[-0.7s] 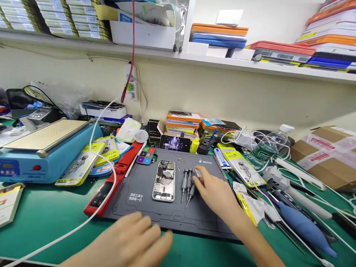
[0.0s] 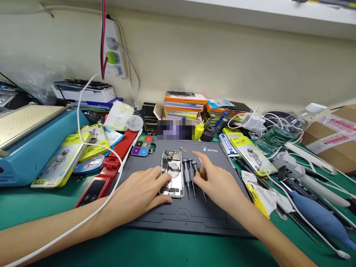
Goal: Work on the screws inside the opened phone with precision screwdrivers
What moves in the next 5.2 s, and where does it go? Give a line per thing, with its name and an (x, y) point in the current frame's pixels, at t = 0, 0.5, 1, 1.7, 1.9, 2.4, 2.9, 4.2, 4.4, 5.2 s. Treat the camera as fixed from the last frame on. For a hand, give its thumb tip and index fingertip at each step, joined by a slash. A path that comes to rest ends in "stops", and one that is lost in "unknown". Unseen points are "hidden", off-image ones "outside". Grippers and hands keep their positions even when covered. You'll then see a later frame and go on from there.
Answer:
grey precision screwdriver: (199, 178) (196, 174) (192, 163) (187, 170) (191, 163) (165, 171) (164, 175) (167, 176) (166, 177) (164, 178)
left hand: (169, 198)/(166, 184) (167, 196)/(165, 187) (164, 196)/(163, 190) (165, 195)/(159, 187) (165, 198)/(157, 188) (160, 197)/(151, 186) (160, 194)/(154, 186) (162, 182)/(162, 183) (163, 179)/(162, 182) (162, 173)/(155, 181)
right hand: (199, 172)/(192, 154) (196, 167)/(190, 152) (198, 173)/(195, 148) (192, 172)/(185, 158) (195, 169)/(198, 150) (168, 182)/(168, 158) (165, 186)/(162, 164) (173, 188)/(171, 161) (172, 190)/(169, 163) (170, 190)/(165, 166)

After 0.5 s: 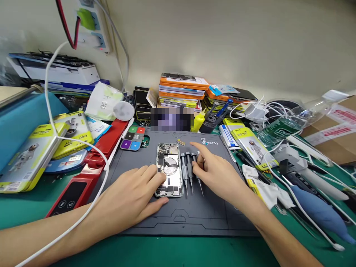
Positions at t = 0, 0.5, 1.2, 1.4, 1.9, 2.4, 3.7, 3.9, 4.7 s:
grey precision screwdriver: (197, 172) (195, 162) (188, 172) (195, 164) (160, 174) (158, 179) (162, 179) (161, 180) (159, 182)
left hand: (163, 195)/(160, 185) (160, 195)/(158, 188) (161, 195)/(154, 185) (160, 198)/(151, 186) (155, 197)/(144, 186) (154, 194)/(147, 185) (157, 181)/(157, 181) (158, 177)/(157, 180) (157, 171)/(149, 180)
right hand: (196, 162)/(189, 144) (199, 170)/(198, 142) (192, 169)/(185, 154) (195, 166)/(202, 145) (164, 182)/(164, 156) (160, 187)/(156, 164) (170, 189)/(167, 160) (168, 190)/(165, 162) (166, 191)/(160, 166)

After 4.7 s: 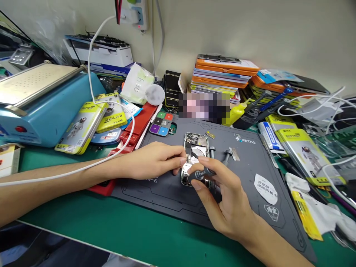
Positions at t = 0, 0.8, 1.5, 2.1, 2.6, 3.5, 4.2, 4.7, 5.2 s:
grey precision screwdriver: (199, 174) (196, 178) (197, 178) (207, 168) (199, 172) (195, 175) (194, 175) (224, 163) (221, 156)
left hand: (188, 161)/(178, 169) (188, 161)/(177, 167) (187, 161)/(177, 167) (187, 162)/(179, 168) (187, 162)/(181, 168) (187, 162)/(172, 166) (188, 162)/(172, 167) (190, 157)/(177, 167) (191, 171)/(186, 169)
right hand: (197, 184)/(202, 158) (198, 187)/(193, 163) (200, 191)/(198, 161) (201, 180)/(215, 148) (195, 181)/(204, 152) (203, 185)/(194, 159) (194, 185)/(191, 165) (213, 170)/(239, 140) (222, 158)/(237, 134)

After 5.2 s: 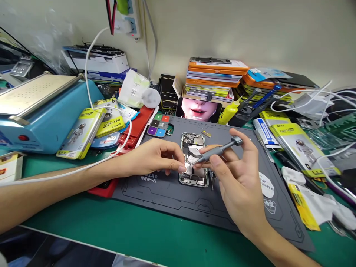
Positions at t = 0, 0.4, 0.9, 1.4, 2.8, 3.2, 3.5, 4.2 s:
grey precision screwdriver: (215, 153) (213, 154) (213, 154) (211, 155) (215, 157) (207, 165) (200, 169) (195, 170)
left hand: (187, 168)/(183, 168) (186, 171)/(188, 172) (185, 172)/(188, 172) (185, 172)/(187, 174) (187, 164)/(184, 169) (185, 157)/(177, 167) (185, 159)/(178, 168) (185, 162)/(178, 171)
right hand: (215, 154)/(228, 131) (212, 155)/(228, 129) (212, 157)/(228, 130) (211, 158)/(226, 131) (220, 155)/(228, 129) (202, 172)/(215, 142) (195, 179)/(204, 149) (193, 180)/(198, 153)

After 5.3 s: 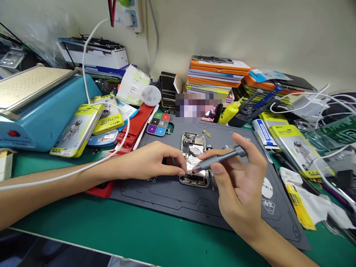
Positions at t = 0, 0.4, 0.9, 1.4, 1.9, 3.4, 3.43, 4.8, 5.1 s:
grey precision screwdriver: (217, 159) (216, 160) (213, 160) (215, 159) (216, 157) (213, 156) (213, 156) (203, 169) (198, 170)
left hand: (185, 173)/(186, 173) (185, 174)/(186, 174) (185, 176)/(187, 176) (186, 175)/(187, 175) (186, 173)/(189, 175) (186, 171)/(190, 173) (186, 171)/(190, 173) (187, 161)/(185, 166) (187, 161)/(186, 167)
right hand: (213, 165)/(232, 136) (214, 165)/(231, 136) (211, 166)/(227, 138) (214, 165)/(230, 137) (216, 160)/(232, 135) (216, 155)/(226, 134) (217, 155)/(226, 133) (197, 180)/(210, 152) (196, 180)/(205, 152)

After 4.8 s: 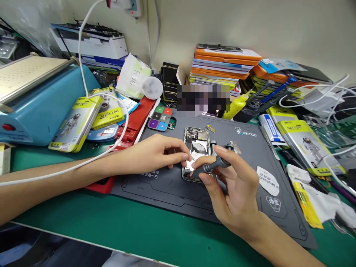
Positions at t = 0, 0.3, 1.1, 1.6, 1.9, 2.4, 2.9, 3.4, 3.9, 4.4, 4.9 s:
grey precision screwdriver: (209, 167) (204, 167) (199, 171) (202, 175) (202, 179) (201, 179) (202, 180) (202, 180) (201, 178) (197, 178) (197, 179)
left hand: (190, 157)/(189, 162) (190, 158)/(189, 164) (191, 155)/(189, 160) (193, 106)/(197, 101) (200, 89)/(201, 89) (202, 89)/(198, 91) (202, 91)/(200, 90) (202, 92)/(199, 91) (199, 94)/(205, 90) (190, 157)/(184, 158) (192, 158)/(186, 159)
right hand: (202, 177)/(218, 149) (200, 177)/(212, 148) (204, 179)/(196, 156) (204, 184)/(197, 161) (202, 185)/(197, 162) (201, 186)/(195, 165) (201, 187)/(196, 165) (201, 187)/(197, 163) (200, 187)/(196, 162) (200, 182)/(194, 163) (200, 184)/(193, 167)

